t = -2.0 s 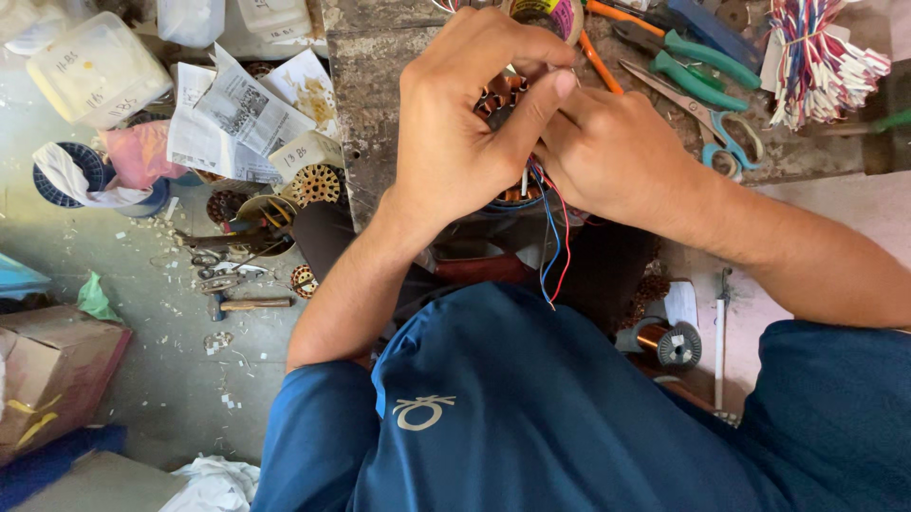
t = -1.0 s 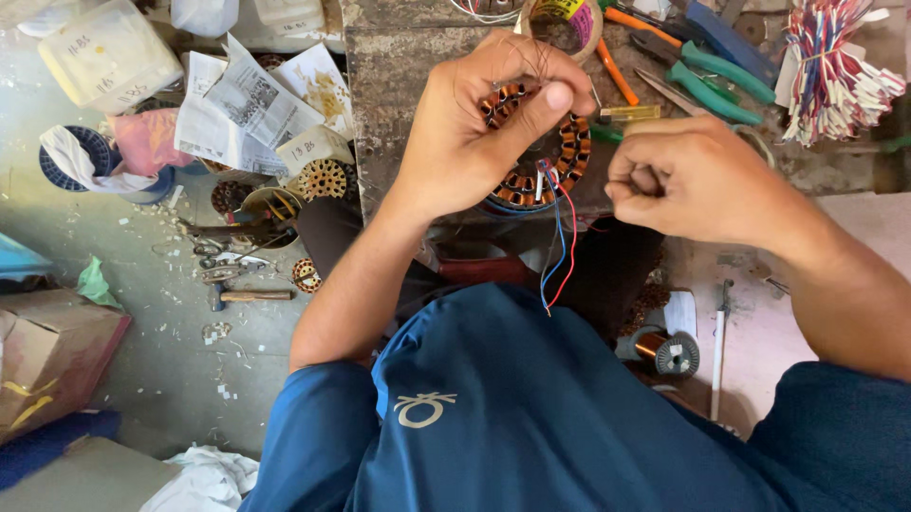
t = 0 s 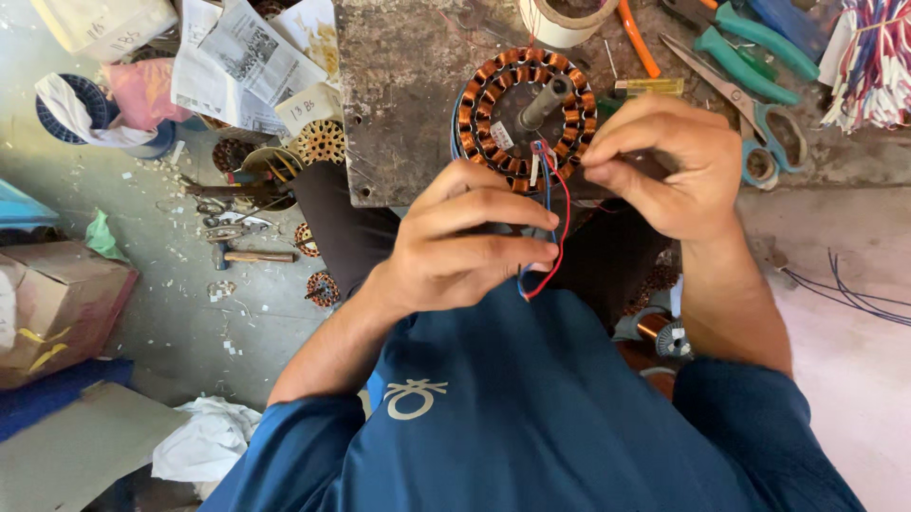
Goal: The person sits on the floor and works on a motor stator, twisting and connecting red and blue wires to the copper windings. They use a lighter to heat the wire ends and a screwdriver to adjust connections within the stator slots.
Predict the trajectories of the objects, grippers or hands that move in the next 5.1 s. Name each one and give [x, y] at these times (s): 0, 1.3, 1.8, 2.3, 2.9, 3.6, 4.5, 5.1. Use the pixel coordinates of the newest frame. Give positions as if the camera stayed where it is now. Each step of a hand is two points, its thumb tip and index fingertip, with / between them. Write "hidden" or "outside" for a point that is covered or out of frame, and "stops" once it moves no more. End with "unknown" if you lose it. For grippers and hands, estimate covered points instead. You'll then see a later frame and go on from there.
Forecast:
red, blue and black lead wires: [552, 228] [553, 213] [553, 215] [557, 200] [569, 198] [538, 184] [538, 179] [525, 179]
left hand: [536, 262]/[551, 246] [559, 220]/[511, 205] [558, 226]/[515, 206] [556, 210]/[527, 193] [545, 170]/[543, 192] [531, 129]/[548, 192] [548, 178]/[540, 188] [549, 187]/[541, 183]
right hand: [585, 158]/[594, 144] [553, 189]/[560, 178] [555, 196]/[559, 191] [564, 216]/[572, 204] [580, 165]/[592, 166] [545, 166]/[564, 177] [575, 171]/[588, 169] [566, 167]/[571, 162]

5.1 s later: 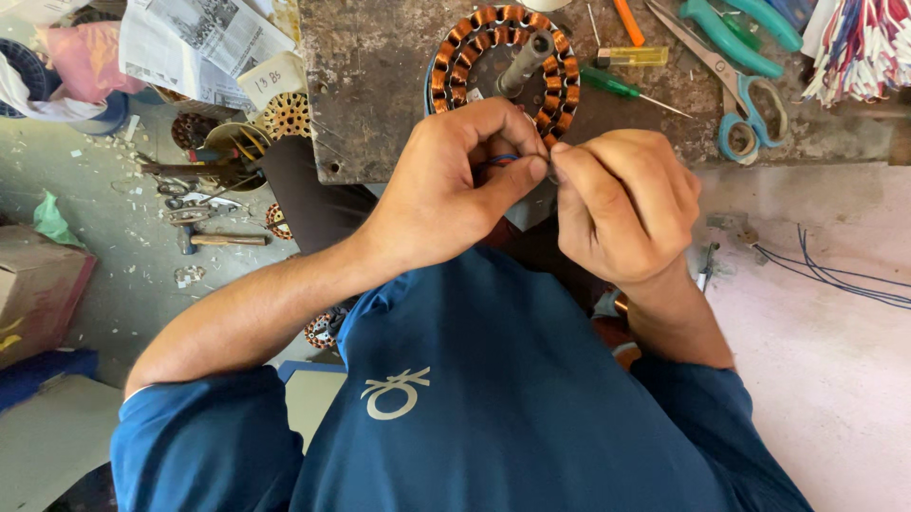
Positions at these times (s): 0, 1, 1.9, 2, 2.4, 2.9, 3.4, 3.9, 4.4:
right hand: [557, 146]/[563, 142] [556, 173]/[562, 165] [562, 175]/[575, 170] [561, 169]/[570, 170] [562, 166]/[573, 161] [563, 179]/[579, 172] [563, 176]/[576, 167] [562, 183]/[570, 181] [570, 169]/[563, 181]

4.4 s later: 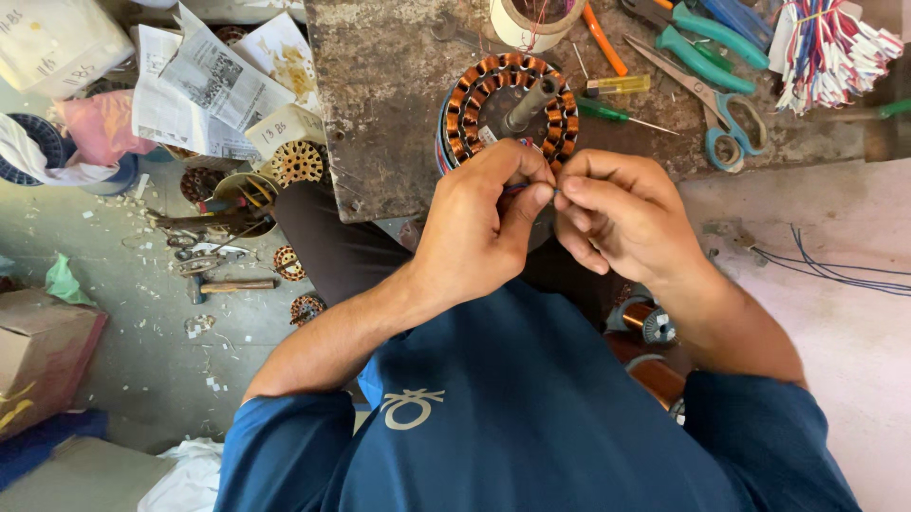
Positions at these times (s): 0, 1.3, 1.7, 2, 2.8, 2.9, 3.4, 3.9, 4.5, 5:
red, blue and black lead wires: [527, 185] [542, 184] [541, 179] [544, 174] [559, 167] [564, 172] [574, 178] [574, 175] [589, 177] [549, 162]
left hand: [544, 191]/[541, 182] [545, 193]/[544, 183] [534, 182]/[532, 177] [539, 178]/[537, 170] [549, 186]/[546, 164] [556, 190]/[550, 170] [565, 207]/[560, 197] [556, 207]/[548, 210] [533, 79]/[531, 57] outside
right hand: [570, 183]/[564, 195] [570, 175]/[575, 174] [565, 175]/[565, 169] [573, 166]/[558, 165] [590, 174]/[568, 151] [578, 189]/[566, 166] [586, 166]/[588, 170] [578, 182]/[578, 175] [616, 151]/[606, 149] [570, 149]/[552, 134]

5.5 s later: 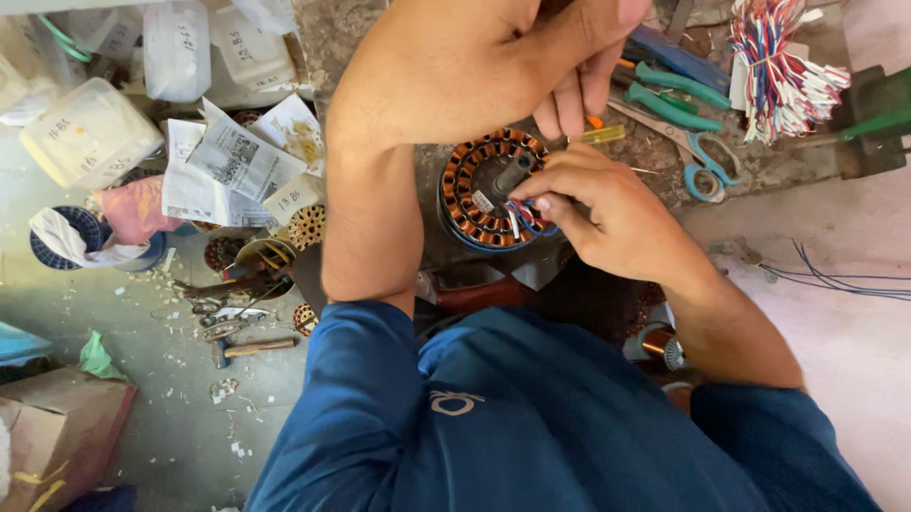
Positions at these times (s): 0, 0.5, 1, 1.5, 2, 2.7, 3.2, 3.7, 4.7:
red, blue and black lead wires: [530, 216] [551, 225] [535, 219] [548, 221] [548, 225] [541, 221] [532, 213] [529, 205] [525, 194]
left hand: [617, 3]/[600, 68] [593, 2]/[579, 80] [597, 2]/[584, 88] [596, 47]/[577, 90] [581, 40]/[595, 75] [553, 5]/[583, 81] [545, 1]/[573, 57] outside outside
right hand: [542, 207]/[523, 192] [563, 212]/[549, 194] [559, 204]/[543, 186] [544, 196]/[543, 184] [545, 199]/[545, 193] [549, 200]/[545, 190] [543, 193]/[541, 184] [559, 201]/[541, 179] [559, 211]/[546, 174]

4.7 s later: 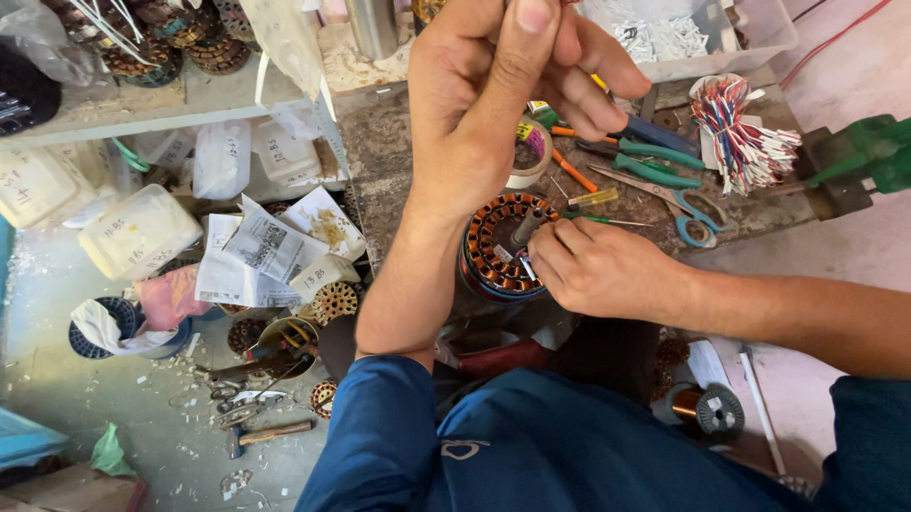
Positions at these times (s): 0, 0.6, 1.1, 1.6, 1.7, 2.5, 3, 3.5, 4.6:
red, blue and black lead wires: [528, 257] [525, 263] [528, 261] hidden hidden hidden [535, 239] [553, 198] [548, 199]
copper-wound motor stator: [512, 243] [513, 250] [517, 241] [527, 224] [528, 225] [524, 233] [536, 231] stops
left hand: [521, 6]/[565, 62] [541, 40]/[605, 75] [553, 197]/[534, 165] [543, 198]/[537, 190] [542, 196]/[537, 190] [541, 185]/[534, 180] [554, 185]/[548, 180] [537, 198]/[543, 184] [532, 191]/[542, 183]
right hand: [560, 271]/[545, 239] [561, 276]/[547, 252] [514, 266]/[543, 252] [511, 249]/[532, 238] [510, 248]/[532, 237] [508, 238]/[532, 248] [520, 243]/[543, 241] stops

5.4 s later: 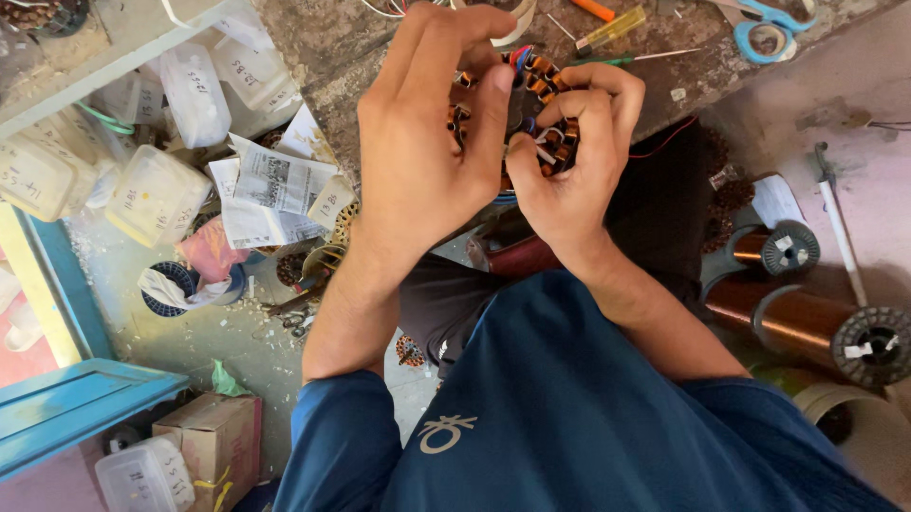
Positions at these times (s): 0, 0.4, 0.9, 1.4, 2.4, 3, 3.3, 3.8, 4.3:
red, blue and black lead wires: [518, 58] [525, 55] [538, 59] [539, 57] [523, 66] [515, 68] [515, 62] [537, 63] hidden
copper-wound motor stator: [515, 117] [524, 122] [540, 119] [527, 117] [522, 119] [527, 118] [537, 118] [530, 120] [531, 123]
left hand: [500, 70]/[499, 35] [535, 65]/[507, 57] [527, 88]/[508, 85] [526, 88]/[515, 59] [534, 84]/[503, 80] [503, 85]/[496, 75] [504, 91]/[497, 74] [511, 104]/[505, 74] [505, 116]/[508, 52]
right hand: [526, 137]/[551, 123] [507, 129]/[552, 126] [505, 129]/[552, 125] [517, 136]/[546, 126] [521, 136]/[549, 127] [514, 131]/[555, 123] [501, 138]/[551, 121] [524, 137]/[554, 125] [508, 138]/[550, 125]

